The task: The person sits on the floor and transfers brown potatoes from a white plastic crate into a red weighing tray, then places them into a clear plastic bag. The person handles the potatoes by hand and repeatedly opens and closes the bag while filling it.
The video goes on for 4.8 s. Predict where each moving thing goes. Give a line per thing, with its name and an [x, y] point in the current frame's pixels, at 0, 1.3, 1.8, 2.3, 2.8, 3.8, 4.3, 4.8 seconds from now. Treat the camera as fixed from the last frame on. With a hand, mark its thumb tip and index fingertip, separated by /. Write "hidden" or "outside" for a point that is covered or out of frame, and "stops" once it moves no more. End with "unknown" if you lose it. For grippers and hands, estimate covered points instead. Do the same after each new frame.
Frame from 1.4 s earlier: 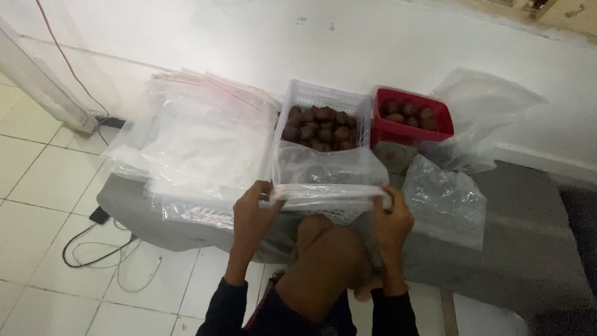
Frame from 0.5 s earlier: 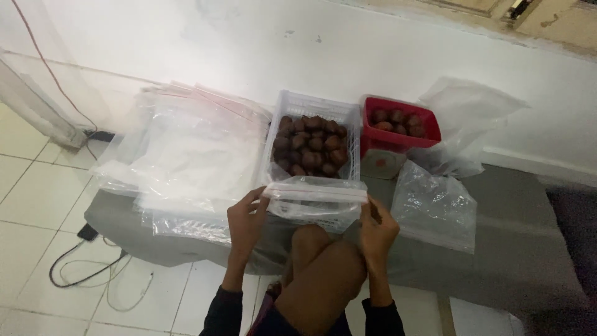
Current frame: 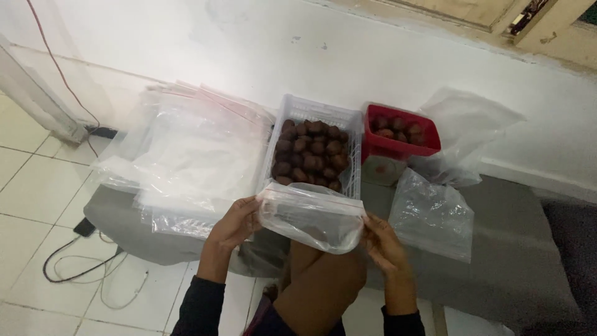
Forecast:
clear plastic zip bag with rolled rim: [311, 213] [308, 211] [315, 202] [310, 200] [309, 201] [307, 202] [313, 202] [326, 206]
left hand: [262, 198]/[272, 199] [252, 202]/[241, 230] [260, 209]/[262, 197] [269, 225]/[256, 180] [264, 226]/[251, 185] [254, 201]/[247, 192] [265, 201]/[260, 190] [276, 198]/[278, 186]
right hand: [364, 216]/[356, 214] [364, 235]/[347, 215] [368, 234]/[365, 199] [341, 242]/[364, 196] [355, 231]/[367, 196] [364, 217]/[367, 208] [372, 217]/[374, 206] [384, 221]/[387, 212]

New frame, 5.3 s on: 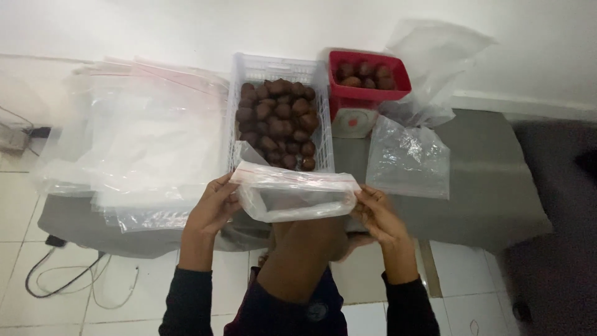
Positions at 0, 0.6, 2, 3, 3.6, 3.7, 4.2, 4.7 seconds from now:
clear plastic zip bag with rolled rim: [295, 189] [303, 202] [293, 197] [296, 178] [288, 163] [286, 164] [294, 170] [287, 180]
left hand: [239, 180]/[247, 174] [245, 176]/[258, 176] [253, 222]/[251, 178] [255, 219]/[240, 164] [228, 191]/[222, 173] [225, 189]/[220, 176] [242, 190]/[234, 177] [225, 188]/[228, 177]
right hand: [355, 189]/[349, 187] [371, 196]/[370, 201] [341, 182]/[334, 168] [347, 186]/[360, 151] [349, 191]/[342, 172] [348, 189]/[343, 172] [359, 183]/[360, 171] [350, 180]/[345, 173]

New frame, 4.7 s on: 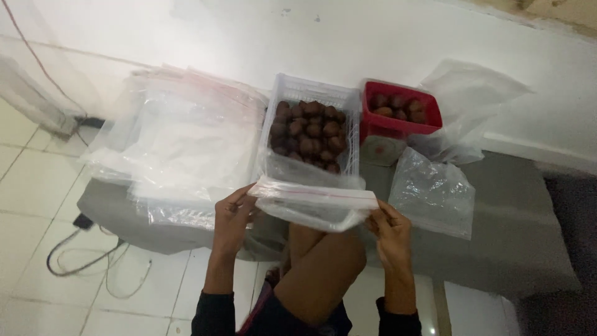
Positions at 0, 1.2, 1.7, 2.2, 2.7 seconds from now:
clear plastic zip bag with rolled rim: [312, 197] [322, 236] [305, 228] [320, 211] [320, 208]
left hand: [253, 195]/[257, 186] [266, 211]/[255, 228] [257, 208]/[234, 224] [255, 200]/[247, 192] [262, 209]/[263, 178]
right hand: [374, 205]/[369, 197] [393, 227]/[392, 243] [357, 234]/[350, 218] [373, 219]/[386, 191] [377, 226]/[391, 193]

